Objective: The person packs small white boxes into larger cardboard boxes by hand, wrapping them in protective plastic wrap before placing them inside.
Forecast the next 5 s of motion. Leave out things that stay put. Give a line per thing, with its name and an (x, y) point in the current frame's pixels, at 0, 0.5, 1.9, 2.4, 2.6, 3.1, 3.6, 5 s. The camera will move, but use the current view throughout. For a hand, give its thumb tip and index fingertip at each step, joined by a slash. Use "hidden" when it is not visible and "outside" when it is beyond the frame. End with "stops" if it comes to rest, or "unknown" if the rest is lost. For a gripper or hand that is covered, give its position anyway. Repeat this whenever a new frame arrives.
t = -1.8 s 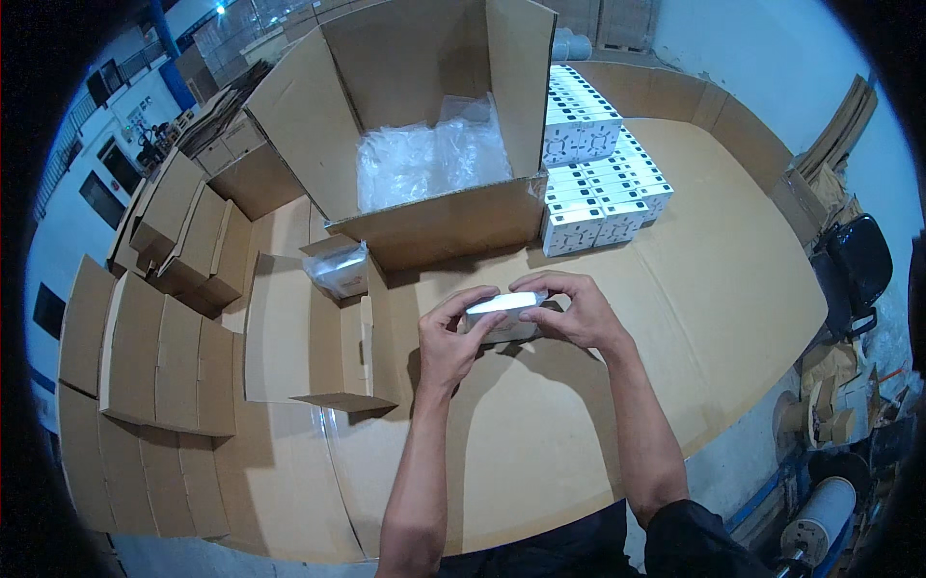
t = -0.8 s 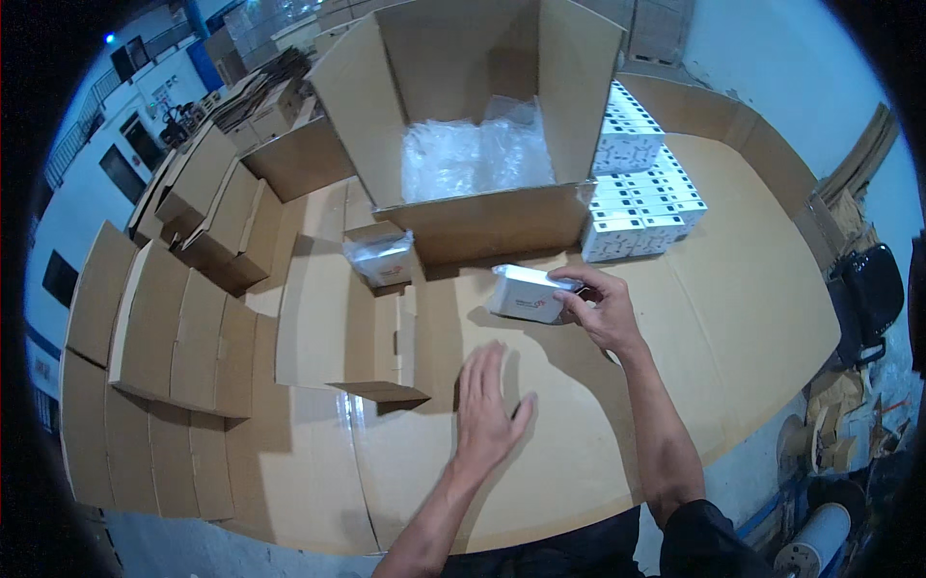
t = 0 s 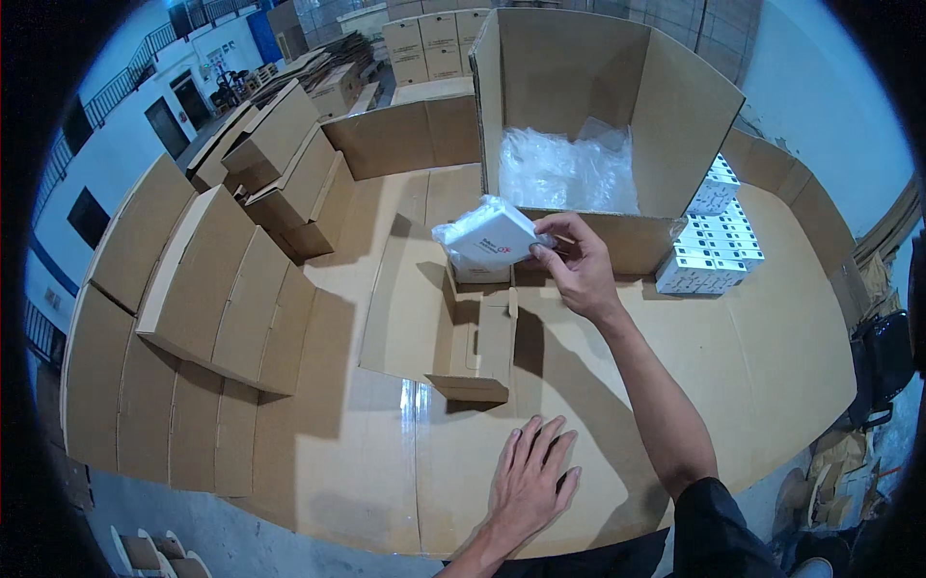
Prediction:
plastic-wrapped white box: (489, 236) (478, 259) stops
small white box with logo: (750, 267) (750, 267) (750, 267) (750, 267) (750, 267) (749, 262) (750, 271) (647, 296)
left hand: (579, 472)/(573, 432) (580, 471)/(575, 435) (595, 429)/(588, 388) (593, 341)/(592, 310) (589, 341)/(590, 309) (589, 342)/(591, 310) (589, 342)/(589, 310) (582, 325)/(572, 305)
right hand: (539, 247)/(539, 228) (518, 257)/(506, 244) (625, 308)/(607, 273) (749, 295)/(750, 269) (743, 298)/(756, 258) (744, 294)/(752, 258) (748, 288)/(755, 266) (646, 311)/(655, 291)

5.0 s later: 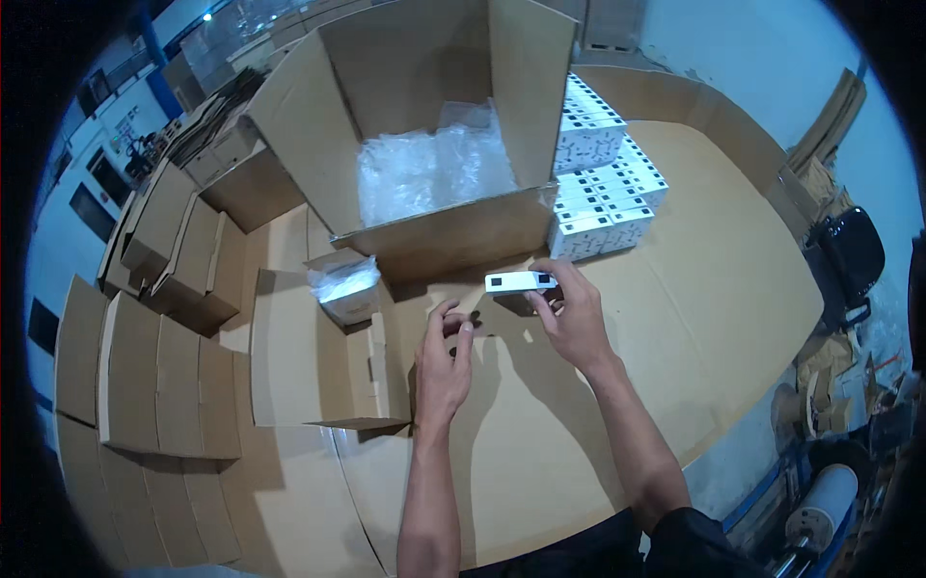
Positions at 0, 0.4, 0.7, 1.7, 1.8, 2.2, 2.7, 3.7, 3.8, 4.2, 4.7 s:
small white box with logo: (519, 283) (485, 302) (479, 285) (483, 300) stops
clear plastic bag: hidden hidden hidden hidden hidden hidden hidden (406, 145) (409, 140) (438, 92) (510, 343)
left hand: (471, 326)/(458, 306) (456, 308)/(457, 309) (465, 314)/(451, 298) (467, 325)/(447, 296) (467, 324)/(439, 291) (450, 249)/(438, 234) (402, 129)/(398, 125) (399, 133)/(390, 129) (397, 131)/(387, 127) (420, 86)/(404, 92) (491, 335)/(477, 331)
right hand: (536, 293)/(540, 270) (512, 318)/(511, 291) (515, 307)/(517, 284) (519, 313)/(521, 276) (527, 313)/(530, 272) (542, 312)/(547, 278) (547, 315)/(548, 286) (554, 326)/(550, 300) (552, 323)/(547, 299) (544, 310)/(547, 289) (549, 294)/(537, 305)

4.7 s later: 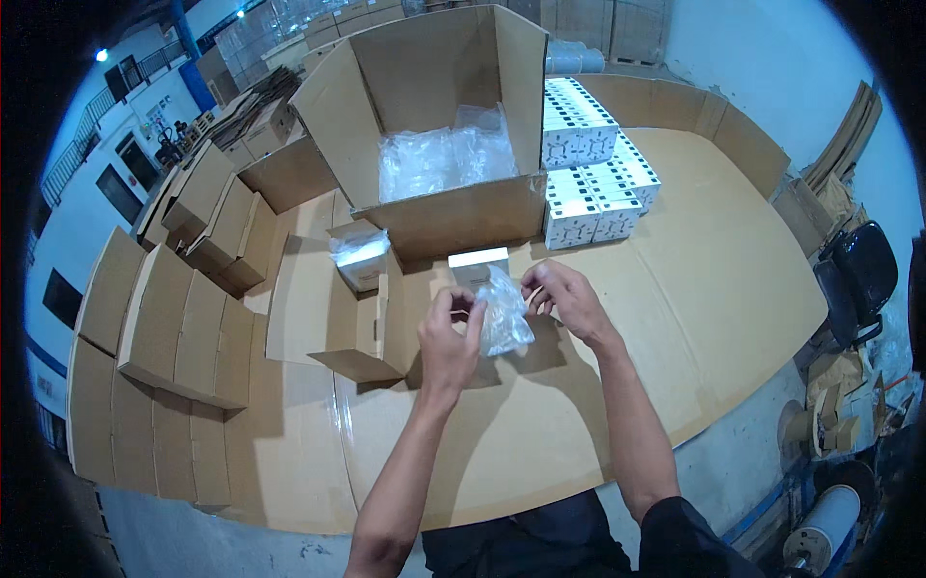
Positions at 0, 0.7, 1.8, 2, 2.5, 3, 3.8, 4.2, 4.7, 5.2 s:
clear plastic bag: (502, 312) (476, 323) (497, 342) (496, 342) (499, 340) (488, 321) (496, 316) (498, 342) (486, 342) (501, 342)
left hand: (485, 301)/(473, 298) (445, 309)/(439, 312) (467, 309)/(469, 312) (468, 308)/(469, 312) (458, 304)/(463, 303) (467, 308)/(462, 308) (453, 305)/(456, 296) (470, 311)/(472, 311) (457, 305)/(453, 314) (461, 308)/(471, 319)
right hand: (539, 270)/(530, 282) (525, 287)/(521, 297) (531, 292)/(524, 304) (528, 291)/(528, 296) (522, 292)/(526, 300) (511, 309)/(519, 301) (530, 307)/(525, 317) (519, 311)/(514, 320) (524, 296)/(522, 307) (536, 290)/(534, 305)

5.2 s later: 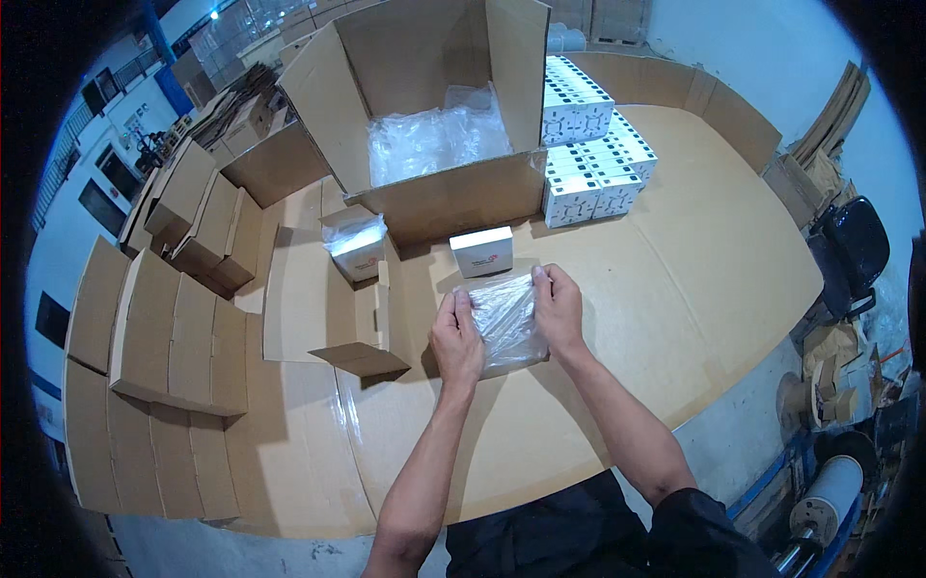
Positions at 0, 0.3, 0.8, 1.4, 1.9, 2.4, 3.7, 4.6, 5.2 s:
small white box with logo: (482, 251) (482, 251) (482, 251) (482, 251) (482, 251) (482, 251) (502, 230) (489, 264) (474, 265)
clear plastic bag: (506, 324) (506, 326) (510, 329) (507, 332) (511, 336) (504, 316) (501, 316) (493, 319) (484, 317)
left hand: (464, 291)/(473, 302) (466, 293)/(473, 303) (472, 294)/(477, 303) (500, 307)/(485, 298) (519, 323)/(480, 295) (516, 322)/(479, 290) (509, 319)/(484, 293) (499, 312)/(477, 288) (458, 277)/(466, 277)
right hand: (539, 268)/(537, 284) (549, 263)/(542, 261) (522, 291)/(524, 277) (527, 298)/(524, 291) (514, 301)/(511, 285) (522, 241)/(515, 237) (540, 239)/(545, 229) (525, 248)/(527, 241) (502, 278)/(513, 240)

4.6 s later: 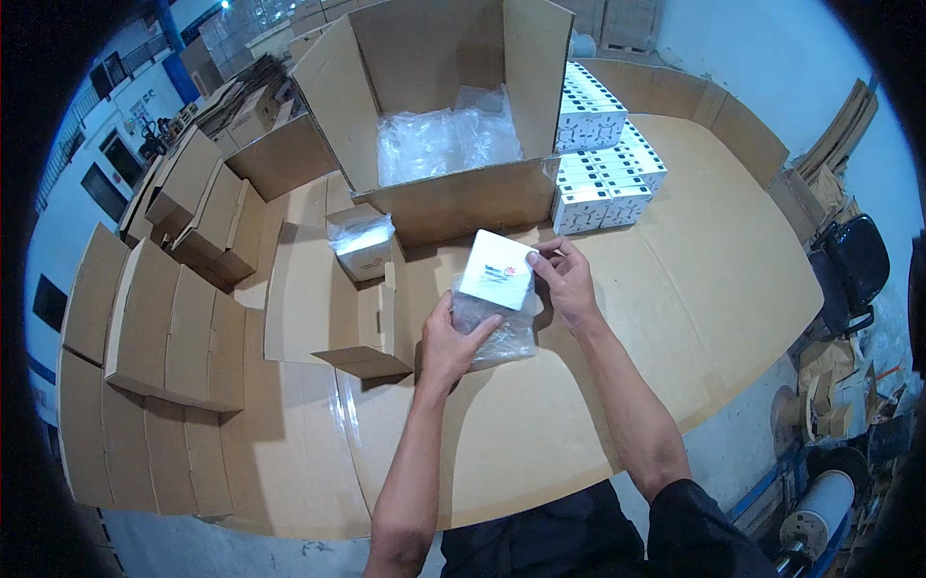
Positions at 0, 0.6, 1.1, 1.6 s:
small white box with logo: (498, 270) (482, 270) (490, 279) (490, 305)
left hand: (504, 318)/(482, 293) (464, 281)/(471, 281) (452, 278)/(461, 271) (450, 275)/(463, 262)
right hand: (533, 254)/(535, 248) (509, 284)/(521, 246) (518, 284)/(522, 249) (524, 277)/(520, 274)

